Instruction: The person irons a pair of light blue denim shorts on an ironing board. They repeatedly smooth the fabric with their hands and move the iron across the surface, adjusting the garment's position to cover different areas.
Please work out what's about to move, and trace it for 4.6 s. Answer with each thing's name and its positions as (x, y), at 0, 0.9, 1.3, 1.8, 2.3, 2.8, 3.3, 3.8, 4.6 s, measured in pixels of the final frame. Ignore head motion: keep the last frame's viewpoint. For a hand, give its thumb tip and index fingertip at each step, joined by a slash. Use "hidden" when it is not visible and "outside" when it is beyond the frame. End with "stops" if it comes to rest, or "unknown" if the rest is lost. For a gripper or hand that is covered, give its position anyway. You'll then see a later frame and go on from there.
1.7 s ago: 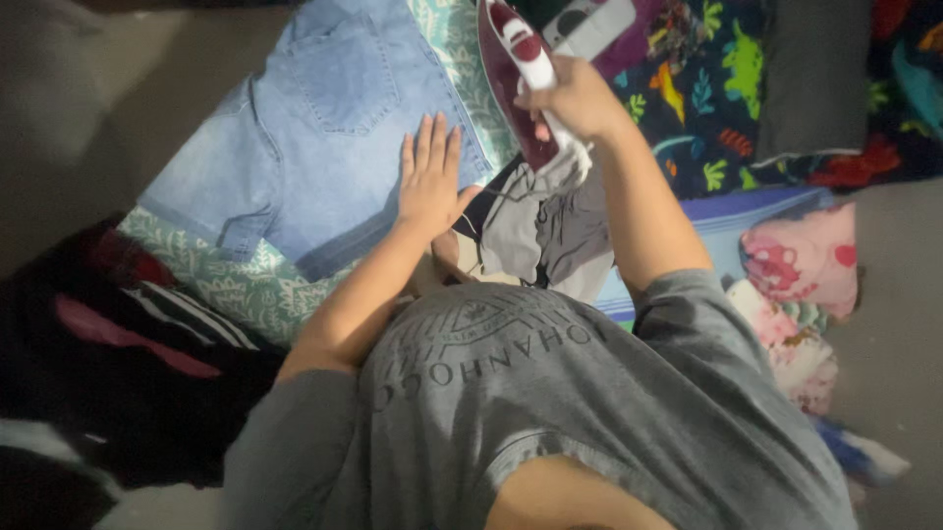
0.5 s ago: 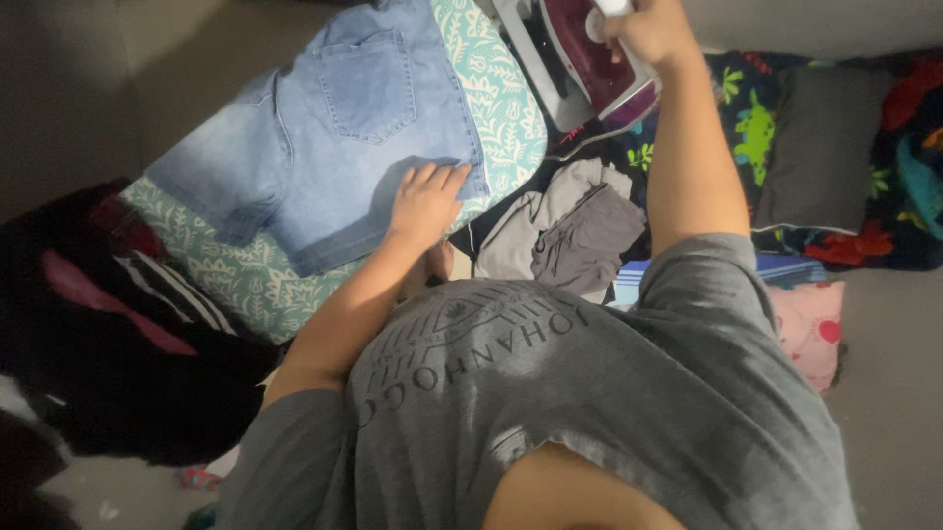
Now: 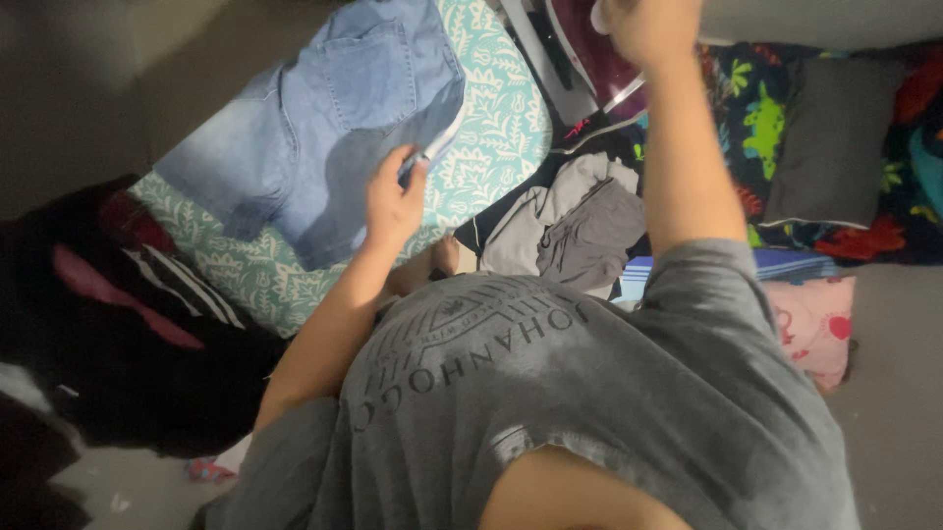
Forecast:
maroon and white steam iron: (604, 44) (502, 39) stops
light blue denim shorts: (324, 135) (275, 138) (303, 137) (312, 137) (300, 137) (303, 137) (301, 135) (297, 140) (296, 141)
left hand: (422, 160)/(413, 146) (307, 187)/(302, 173) (401, 214)/(394, 190) (418, 211)/(412, 184) (413, 199)/(415, 184) (437, 193)/(440, 172) (396, 206)/(404, 179) (390, 197)/(397, 181) (390, 199)/(398, 184)
right hand: outside (380, 50)/(380, 39) (407, 90)/(406, 87) (439, 95)/(438, 100) (461, 62)/(467, 49) (401, 204)/(399, 177) (405, 184)/(404, 169) (402, 187)/(407, 177) (394, 199)/(397, 183)

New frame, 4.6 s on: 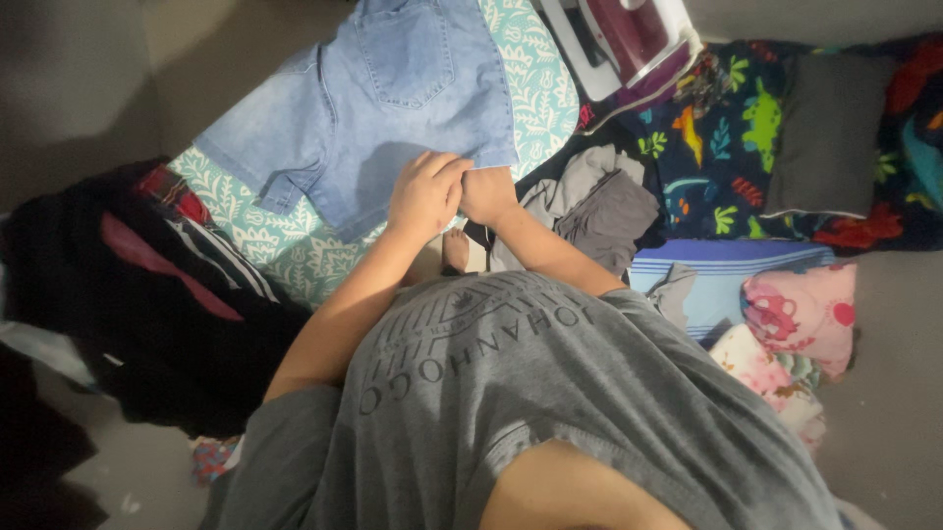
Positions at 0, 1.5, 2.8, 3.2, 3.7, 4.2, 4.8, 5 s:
left hand: (458, 178)/(468, 163) (461, 187)/(469, 165) (460, 192)/(468, 175) (479, 160)/(479, 119) (492, 170)/(490, 105) (499, 170)/(494, 110) (476, 153)/(486, 110) (473, 117)/(488, 95)
right hand: (450, 182)/(453, 165) (446, 181)/(446, 159) (452, 179)/(449, 155) (469, 213)/(476, 181) (482, 169)/(501, 114) (496, 163)/(512, 108) (512, 137)/(504, 111) (519, 118)/(505, 95)

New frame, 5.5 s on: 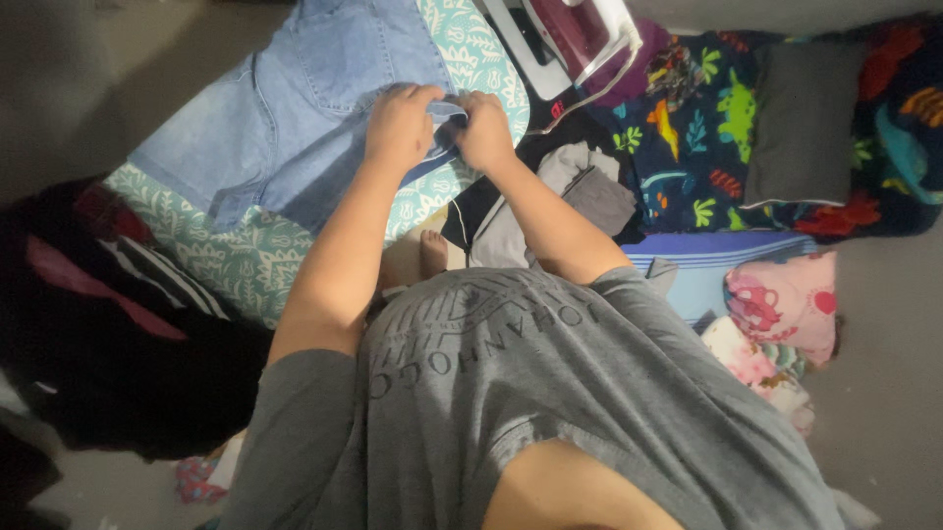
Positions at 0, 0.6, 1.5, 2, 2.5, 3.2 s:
light blue denim shorts: (306, 112) (305, 121) (320, 133) (321, 140) (323, 115) (319, 157)
left hand: (426, 115)/(439, 96) (410, 120)/(416, 100) (308, 253)/(305, 231) (298, 236)/(287, 204) (243, 194)/(221, 145) (240, 242)/(249, 207)
right hand: (450, 128)/(451, 102) (446, 123)/(456, 101) (477, 178)/(460, 151) (477, 157)/(451, 131) (448, 72)/(422, 17) (467, 242)/(446, 209)

